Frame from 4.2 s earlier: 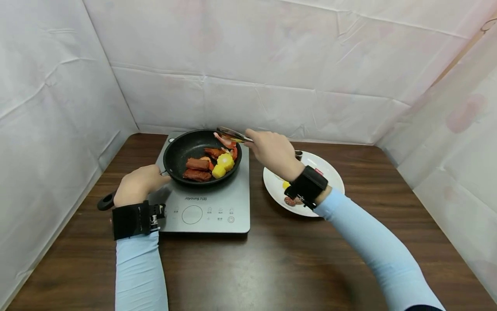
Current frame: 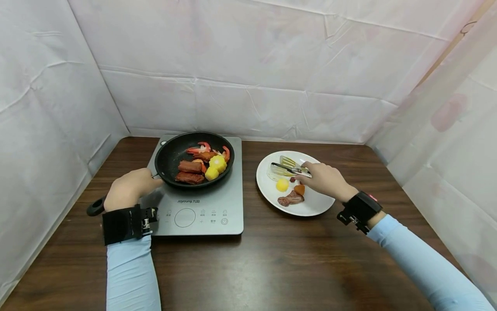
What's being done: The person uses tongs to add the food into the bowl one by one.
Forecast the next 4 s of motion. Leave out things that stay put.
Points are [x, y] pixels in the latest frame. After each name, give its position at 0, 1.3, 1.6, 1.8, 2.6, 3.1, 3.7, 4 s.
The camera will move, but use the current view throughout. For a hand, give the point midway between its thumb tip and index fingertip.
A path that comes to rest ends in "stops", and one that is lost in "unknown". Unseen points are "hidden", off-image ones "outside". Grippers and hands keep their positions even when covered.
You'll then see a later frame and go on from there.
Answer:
metal tongs: [294, 168] [296, 172] [297, 172] [297, 172] [296, 168] [294, 165] [282, 150] hidden
fried egg: [278, 171] [278, 171] [278, 171] [278, 171] [279, 170] [278, 167] [264, 149] hidden
right hand: [298, 173] [300, 178] [300, 178] [301, 179] [303, 175] [301, 174] [288, 160] unknown

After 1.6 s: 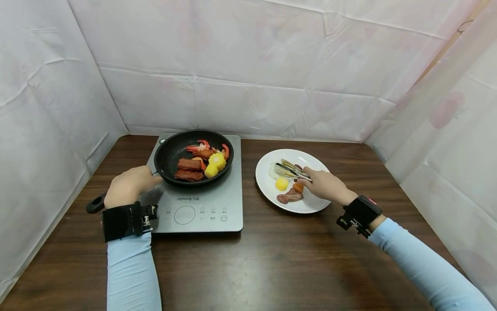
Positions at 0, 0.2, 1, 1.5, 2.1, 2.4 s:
metal tongs: [296, 170] [296, 170] [296, 166] [293, 163] [281, 147] hidden
fried egg: [278, 170] [278, 170] [279, 168] [277, 165] [263, 147] hidden
right hand: [299, 176] [300, 177] [303, 173] [300, 172] [287, 157] unknown

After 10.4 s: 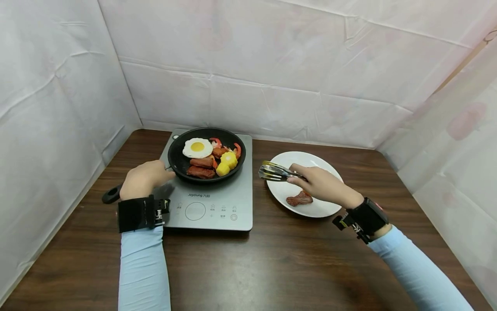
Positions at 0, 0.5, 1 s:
metal tongs: [282, 173] [265, 148] hidden
yellow corn piece: [267, 169] [252, 143] hidden
right hand: [289, 180] [269, 155] unknown

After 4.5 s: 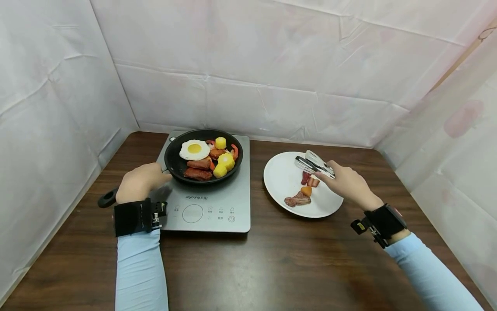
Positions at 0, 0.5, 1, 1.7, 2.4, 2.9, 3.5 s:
metal tongs: [317, 166] [315, 174] [311, 177] [312, 178] [304, 173] [292, 167] hidden
dark red meat piece: [305, 177] [305, 177] [299, 173] [299, 174] [290, 168] [278, 162] hidden
right hand: [322, 169] [321, 180] [314, 185] [315, 186] [310, 182] [298, 176] unknown

